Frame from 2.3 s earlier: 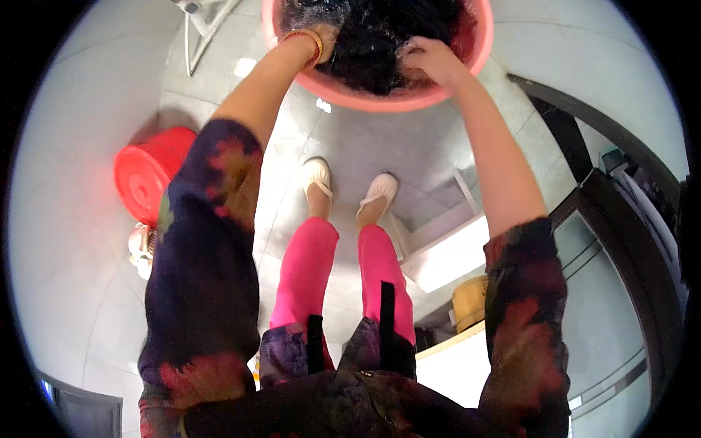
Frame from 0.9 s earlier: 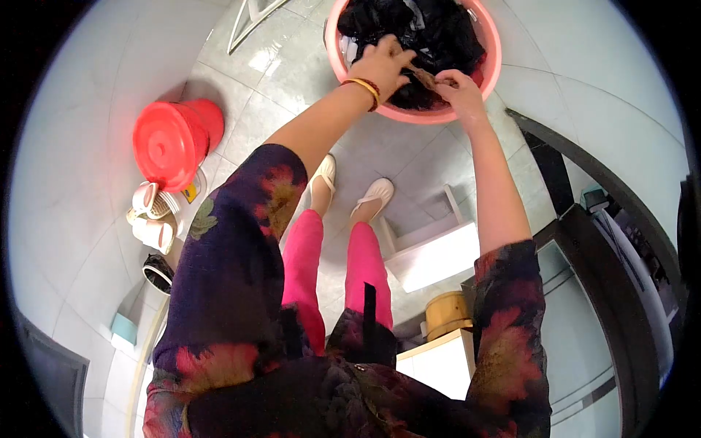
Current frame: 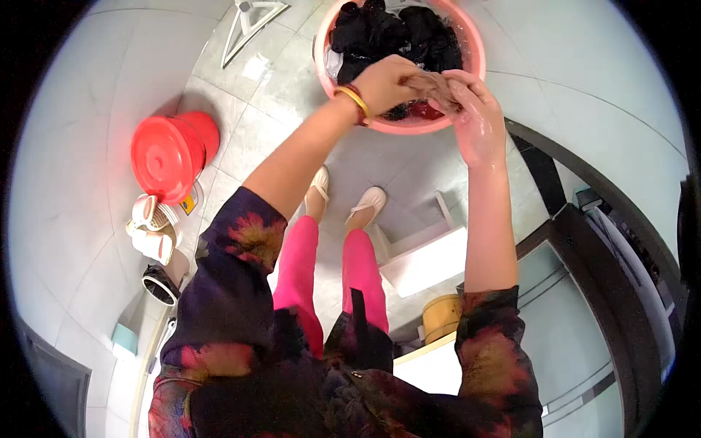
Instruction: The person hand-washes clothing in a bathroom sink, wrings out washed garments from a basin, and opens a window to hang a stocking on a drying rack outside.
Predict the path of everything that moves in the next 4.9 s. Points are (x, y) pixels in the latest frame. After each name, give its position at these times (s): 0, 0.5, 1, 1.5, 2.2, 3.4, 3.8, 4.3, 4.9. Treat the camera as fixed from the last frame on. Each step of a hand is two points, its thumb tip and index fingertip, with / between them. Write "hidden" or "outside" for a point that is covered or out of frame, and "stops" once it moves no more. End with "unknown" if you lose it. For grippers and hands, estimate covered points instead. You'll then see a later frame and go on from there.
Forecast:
tan stocking: (432, 90) hidden hidden hidden (626, 66) hidden hidden hidden hidden
tan stocking: (436, 93) hidden hidden hidden (639, 96) hidden hidden hidden hidden
left hand: (417, 97)/(422, 76) (480, 141)/(465, 124) (422, 72)/(416, 59) (416, 70)/(428, 70) (579, 81)/(463, 29) unknown
right hand: (460, 83)/(449, 74) (457, 68)/(446, 89) (442, 73)/(399, 59) (455, 61)/(445, 92) unknown

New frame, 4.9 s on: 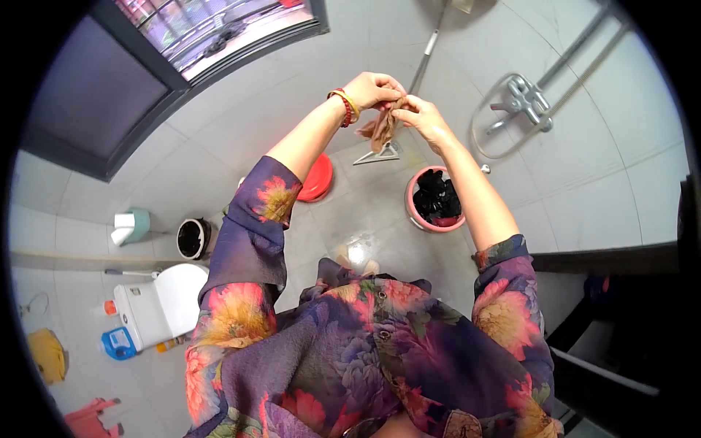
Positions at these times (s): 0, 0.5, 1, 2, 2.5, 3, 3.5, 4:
tan stocking: (380, 127) (246, 139) (162, 194) (154, 220) (147, 217) (145, 226) (161, 212) (161, 212)
tan stocking: (384, 127) (296, 176) (184, 190) (154, 210) (149, 195) (188, 195) (162, 210) (160, 209)
left hand: (399, 95)/(401, 94) (248, 133)/(253, 123) (157, 180)/(162, 190) (147, 196)/(152, 197) (141, 196)/(145, 196) (132, 193)/(136, 190) (185, 236)/(184, 225) (150, 209)/(159, 205)
right hand: (397, 110)/(393, 106) (292, 147)/(289, 154) (182, 178)/(178, 181) (148, 201)/(150, 200) (144, 179)/(145, 184) (171, 181)/(175, 188) (159, 193)/(157, 194) (152, 187)/(153, 192)

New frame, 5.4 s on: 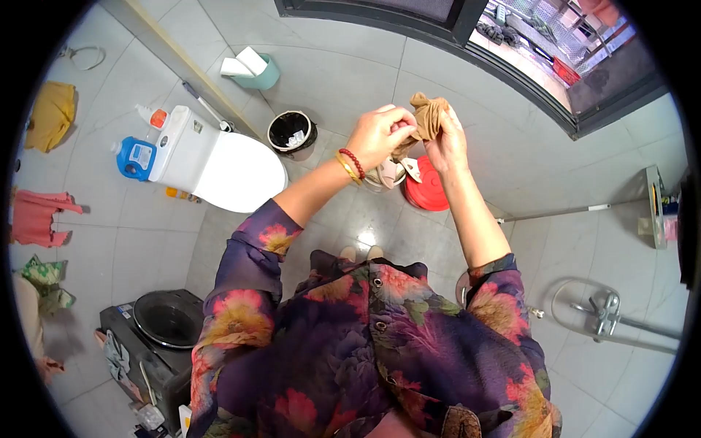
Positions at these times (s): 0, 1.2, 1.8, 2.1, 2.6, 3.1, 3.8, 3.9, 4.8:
tan stocking: (425, 118) (424, 140) (423, 136) (400, 103) (363, 52) (338, 37) (346, 30) (343, 33) (324, 45)
tan stocking: (428, 116) (430, 138) (425, 136) (402, 103) (364, 54) (339, 38) (347, 32) (344, 34) (326, 47)
left hand: (413, 130)/(411, 126) (426, 116)/(423, 114) (429, 103)/(434, 94) (390, 81)/(395, 74) (351, 36)/(351, 35) (340, 26)/(339, 25) (341, 21)/(340, 20) (335, 23)/(334, 23) (318, 30)/(317, 30)
right hand: (442, 108)/(435, 99) (449, 121)/(445, 117) (437, 110)/(428, 101) (411, 85)/(403, 83) (371, 39)/(365, 41) outside (519, 1)/outside (529, 10)/(520, 9) unknown

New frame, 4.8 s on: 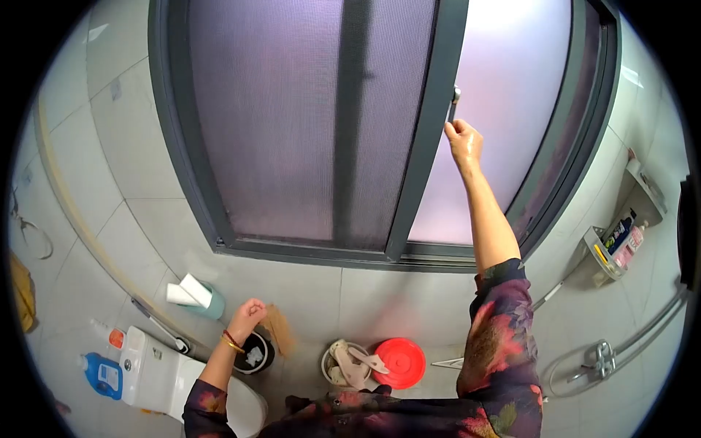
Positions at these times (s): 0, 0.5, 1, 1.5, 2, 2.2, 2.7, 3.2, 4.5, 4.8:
tan stocking: (277, 328) (258, 334) (256, 310) (247, 271) (240, 245) (245, 213) (259, 114) (252, 77) (258, 52) (256, 51)
tan stocking: (279, 331) (260, 336) (257, 311) (249, 272) (241, 245) (247, 213) (259, 114) (252, 77) (258, 51) (256, 51)
frosted sliding window pane: (498, 126) (476, 98) (476, 98) hidden hidden hidden hidden hidden hidden hidden
sliding mesh window screen: (312, 120) (329, 117) (384, 87) (452, 98) (474, 118) (490, 38) stops
left hand: (265, 311)/(264, 310) (248, 316)/(247, 315) (245, 293)/(243, 293) (237, 239)/(236, 240) (237, 199)/(236, 200) (247, 167)/(244, 169) (257, 73)/(256, 72) (252, 41)/(253, 40) (252, 19)/(252, 20) (254, 17)/(254, 17)
right hand: (448, 125)/(452, 132) (419, 148)/(420, 138) (444, 177)/(445, 172) (526, 193)/(527, 188) (533, 173)/(537, 172) (457, 139)/(456, 135) (250, 7)/(263, 10) (254, 7)/(266, 6) stops

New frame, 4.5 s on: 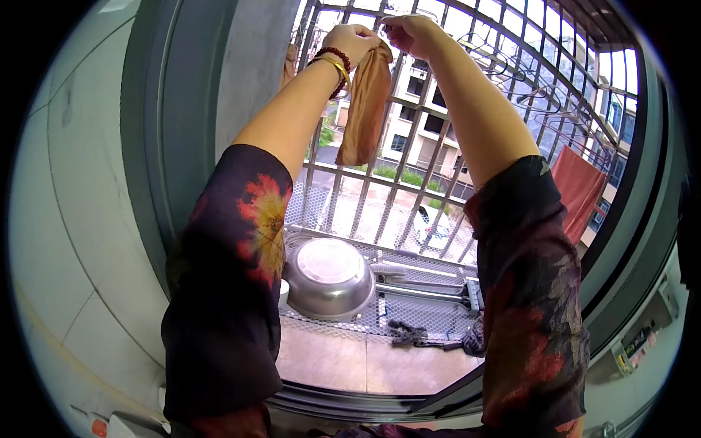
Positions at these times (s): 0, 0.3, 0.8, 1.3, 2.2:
tan stocking: (366, 105) (361, 102) (365, 104) (374, 105) (492, 250)
left hand: (378, 40)/(373, 41) (381, 37)/(375, 37) (384, 42)/(377, 42) (382, 43)/(379, 42) (540, 230)/(504, 190)
right hand: (383, 20)/(385, 25) (391, 19)/(393, 25) (405, 24)/(407, 37) (399, 25)/(403, 40) (373, 383)/(366, 378)

